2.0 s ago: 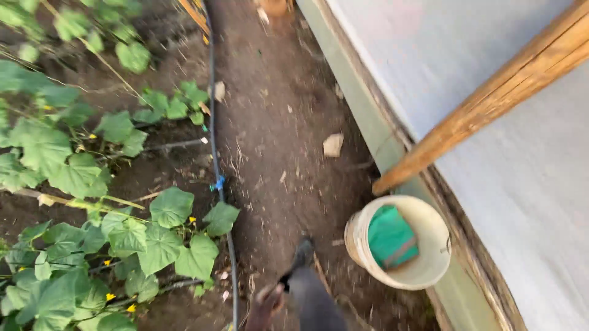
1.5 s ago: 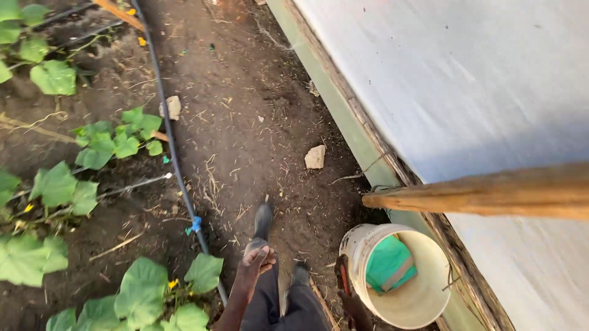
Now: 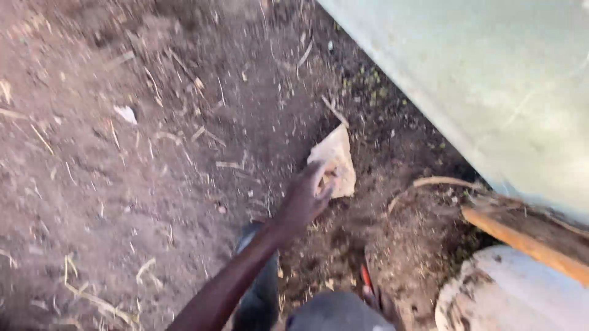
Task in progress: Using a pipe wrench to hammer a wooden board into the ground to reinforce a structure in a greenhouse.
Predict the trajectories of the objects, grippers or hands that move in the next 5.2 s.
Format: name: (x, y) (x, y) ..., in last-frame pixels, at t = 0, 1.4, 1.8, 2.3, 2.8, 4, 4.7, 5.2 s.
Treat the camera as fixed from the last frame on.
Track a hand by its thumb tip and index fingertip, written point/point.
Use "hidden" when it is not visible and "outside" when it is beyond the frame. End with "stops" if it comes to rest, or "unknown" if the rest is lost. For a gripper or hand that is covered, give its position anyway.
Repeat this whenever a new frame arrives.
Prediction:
red-handled pipe wrench: (367, 283) (381, 219) (381, 211) (371, 230) (378, 226) (368, 221) (372, 212) (373, 206)
small metal roofing nail: hidden (345, 191) (335, 183) (336, 186) (343, 188) (340, 180) (342, 190) (348, 190)
left hand: (335, 184)/(333, 166) (335, 198)/(339, 185) (332, 195)/(337, 182) (337, 195)/(334, 179) (337, 191)/(335, 176) (329, 203)/(348, 186) (336, 202)/(340, 197) (342, 203)/(344, 198)
right hand: (375, 312)/(372, 308) (376, 243)/(372, 231) (377, 237)/(370, 230) (368, 247)/(361, 237) (373, 253)/(367, 232) (365, 239)/(357, 237) (369, 225)/(361, 223) (372, 218)/(363, 223)

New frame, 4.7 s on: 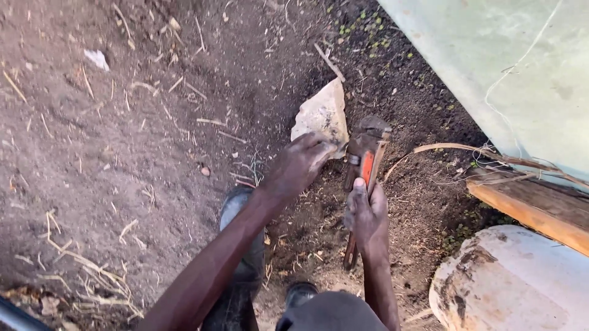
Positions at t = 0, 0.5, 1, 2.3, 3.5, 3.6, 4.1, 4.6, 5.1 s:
red-handled pipe wrench: (366, 169) (368, 162) (381, 166) (350, 147) (358, 155) (378, 152) (351, 153) (424, 183) (401, 148)
small metal roofing nail: (335, 144) (340, 142) (338, 139) hidden hidden hidden hidden (326, 136) (333, 114)
left hand: (328, 157)/(332, 152) (332, 155)/(335, 151) (330, 149)/(330, 142) (316, 135)/(312, 125) (314, 136)/(314, 121) (314, 136)/(311, 120) (315, 142)/(304, 121) (315, 139)/(314, 125) (321, 137)/(316, 122)
right hand: (362, 182)/(354, 181) (365, 175)/(356, 180) (375, 181)/(365, 184) (344, 176)/(353, 175) (368, 180)/(372, 181) (379, 184)/(383, 188) (343, 185)/(357, 180) (397, 197)/(404, 194) (394, 185)/(394, 193)

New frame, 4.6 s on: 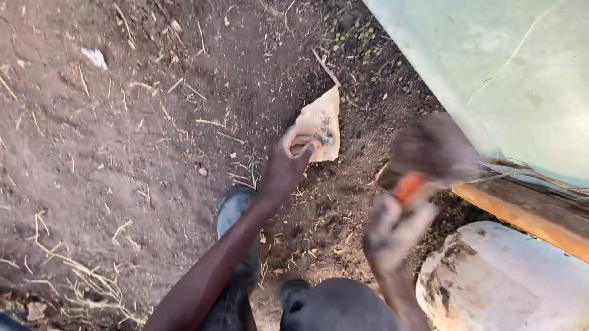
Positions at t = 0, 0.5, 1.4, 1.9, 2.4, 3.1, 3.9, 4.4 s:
red-handled pipe wrench: (416, 182) (395, 150) (355, 185) (368, 174) (344, 150) (432, 189) (489, 176) (360, 154)
small metal roofing nail: (324, 139) (331, 118) (327, 136) (330, 136) (327, 128) (332, 136) (329, 136) hidden
left hand: (314, 141)/(312, 129) (320, 140)/(314, 125) (320, 142)/(324, 136) (318, 125)/(313, 127) (312, 130)/(308, 128) (318, 136)/(311, 123) (323, 140)/(321, 126) (327, 147)/(319, 128)
right hand: (392, 195)/(398, 192) (389, 184)/(389, 191) (354, 206)/(351, 206) (368, 200)/(364, 204) (341, 181)/(349, 186) (374, 178)/(380, 174) (442, 200)/(457, 183) (359, 179)/(360, 181)

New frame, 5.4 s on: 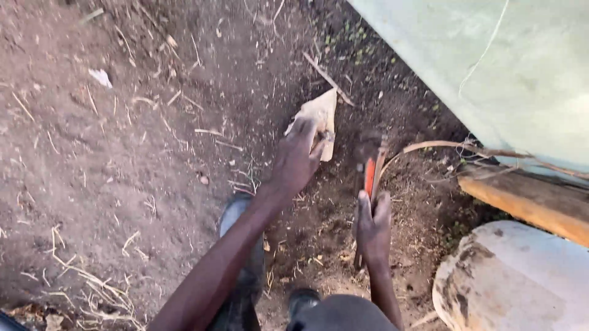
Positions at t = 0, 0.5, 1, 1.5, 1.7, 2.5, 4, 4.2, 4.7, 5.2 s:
red-handled pipe wrench: (371, 177) (361, 184) stops
small metal roofing nail: hidden (316, 138) (318, 135) (316, 139) (315, 140) (327, 146) (311, 143) (308, 145) (314, 139) (332, 136)
left hand: (325, 145)/(320, 119) (309, 142)/(308, 129) (313, 143)/(314, 128) (306, 143)/(316, 144) (303, 145)/(315, 141) (314, 147)/(321, 141) (304, 142)/(304, 136) (298, 148)/(300, 143) (306, 146)/(312, 134) (324, 147)/(330, 137)

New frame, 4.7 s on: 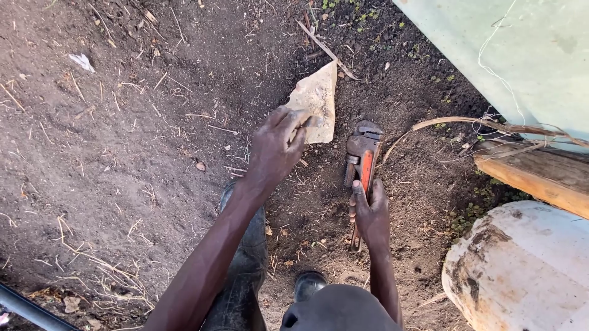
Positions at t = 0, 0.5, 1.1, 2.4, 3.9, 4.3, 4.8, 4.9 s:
red-handled pipe wrench: (365, 167) (366, 167) (373, 164) (350, 159) (350, 170) (363, 177) (364, 181) (354, 173)
small metal roofing nail: (311, 121) (330, 118) hidden hidden (321, 141) stops
left hand: (302, 130)/(309, 117) (322, 130)/(328, 119) (324, 137)/(326, 127) (318, 145)/(323, 128) (317, 145)/(324, 133) (314, 137)/(324, 128) stops
right hand: (358, 183)/(358, 191) (359, 181)/(359, 190) (365, 185)/(369, 191) (349, 183)/(354, 191) (355, 194)/(359, 201) (359, 202)/(369, 210) (358, 204)/(371, 211) (354, 198)/(366, 203)

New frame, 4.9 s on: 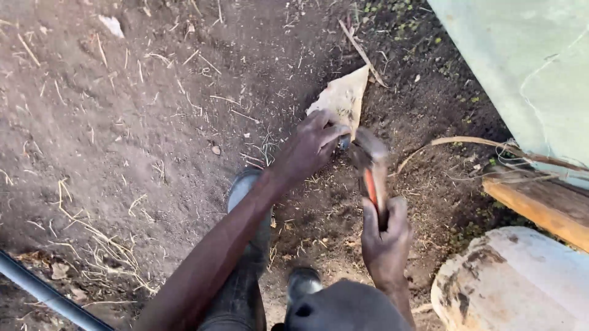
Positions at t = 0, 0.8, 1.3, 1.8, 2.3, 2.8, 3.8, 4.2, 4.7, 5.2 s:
red-handled pipe wrench: (373, 180) (372, 169) (398, 174) (374, 163) (383, 162) (383, 163) (396, 168) (400, 170) (392, 172) (414, 173)
small metal roofing nail: (343, 142) (346, 141) (350, 132) (349, 134) (354, 136) (349, 140) (356, 136) (354, 138) (353, 141) (353, 135)
left hand: (338, 143)/(347, 132) (343, 144)/(347, 134) (341, 136)/(343, 123) (344, 137)/(352, 121) (350, 139)/(357, 122) (342, 137)/(357, 122) (337, 138)/(360, 124) (341, 134)/(356, 122) (340, 136)/(360, 128) (340, 139)/(354, 123)
right hand: (370, 205)/(379, 212) (367, 195)/(371, 192) (386, 193)/(382, 191) (368, 186)/(370, 187) (377, 183)/(380, 185) (381, 190)/(382, 190) (393, 193)/(398, 198) (393, 188)/(398, 194) (386, 197)/(392, 203) (400, 200)/(406, 208)

